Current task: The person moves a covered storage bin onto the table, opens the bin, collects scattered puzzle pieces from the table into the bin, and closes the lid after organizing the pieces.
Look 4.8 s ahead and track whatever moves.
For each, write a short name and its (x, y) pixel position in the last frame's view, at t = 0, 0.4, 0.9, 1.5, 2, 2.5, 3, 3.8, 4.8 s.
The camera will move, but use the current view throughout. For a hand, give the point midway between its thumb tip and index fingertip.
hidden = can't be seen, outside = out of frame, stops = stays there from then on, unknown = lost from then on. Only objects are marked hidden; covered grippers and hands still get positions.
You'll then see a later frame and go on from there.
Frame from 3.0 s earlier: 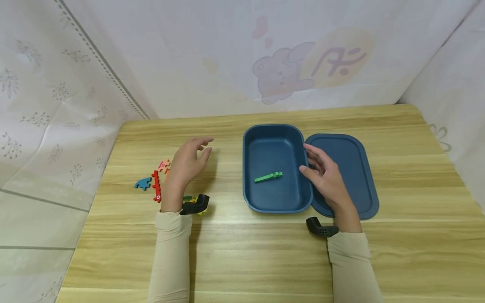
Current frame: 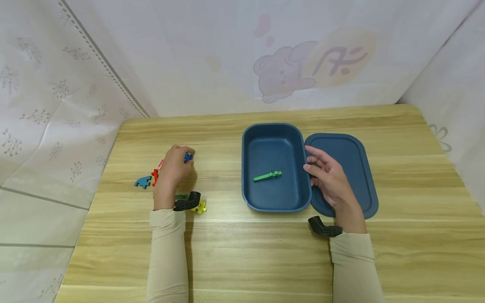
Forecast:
small dark blue puzzle piece: (188, 157) (189, 157) (189, 158) (191, 158) (190, 155) (191, 155) (191, 155) (193, 153) (198, 152)

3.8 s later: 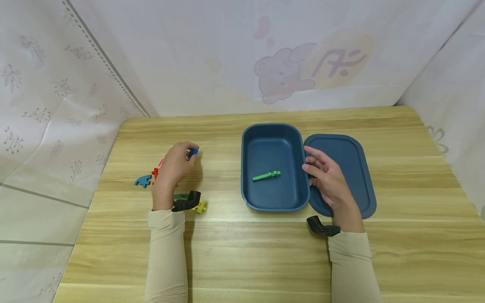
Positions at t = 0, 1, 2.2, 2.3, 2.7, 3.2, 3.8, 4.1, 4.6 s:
small dark blue puzzle piece: (193, 152) (198, 151) (203, 150) (204, 150) (204, 149) (208, 148) (210, 148) (212, 148) (214, 148)
left hand: (205, 153) (210, 153) (214, 151) (215, 151) (215, 150) (219, 149) (221, 149) (223, 149) (226, 150)

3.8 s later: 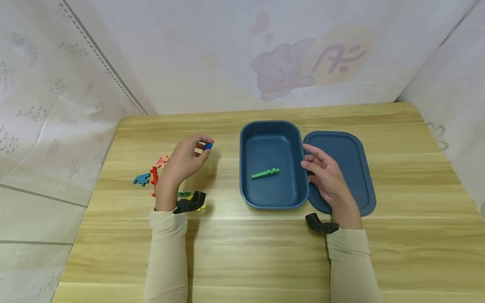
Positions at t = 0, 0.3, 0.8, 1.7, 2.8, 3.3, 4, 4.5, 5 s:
small dark blue puzzle piece: (208, 146) (211, 146) (212, 146) (218, 148) (221, 145) (224, 146) (229, 145) (235, 148) (240, 150)
left hand: (220, 148) (222, 147) (224, 148) (230, 149) (234, 146) (237, 146) (241, 147) (247, 150) (251, 152)

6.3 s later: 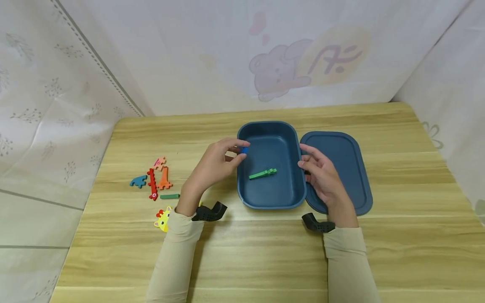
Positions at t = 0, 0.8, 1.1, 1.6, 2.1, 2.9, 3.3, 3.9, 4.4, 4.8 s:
small dark blue puzzle piece: (244, 150) (251, 153) (251, 154) (264, 167) stops
left hand: (256, 152) (262, 155) (261, 156) (261, 156) (256, 151) (245, 146) (240, 146) (234, 147) (214, 147) (193, 147)

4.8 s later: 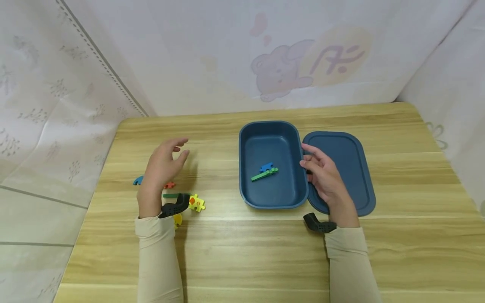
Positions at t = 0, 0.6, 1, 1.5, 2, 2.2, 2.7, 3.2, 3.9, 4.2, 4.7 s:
left hand: (195, 146) (189, 147) (180, 145) (176, 150) (173, 155) (173, 156) (175, 158) (177, 159) (176, 159) (176, 158) (178, 153)

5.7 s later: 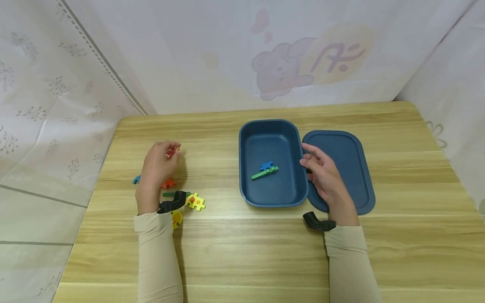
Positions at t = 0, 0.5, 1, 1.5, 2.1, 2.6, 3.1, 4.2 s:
pink puzzle piece: (171, 152) (174, 151) (174, 151) (177, 149) (183, 147) (185, 145) (197, 144) (215, 146)
left hand: (186, 149) (189, 148) (189, 149) (191, 147) (196, 145) (199, 144) (210, 144) (228, 145)

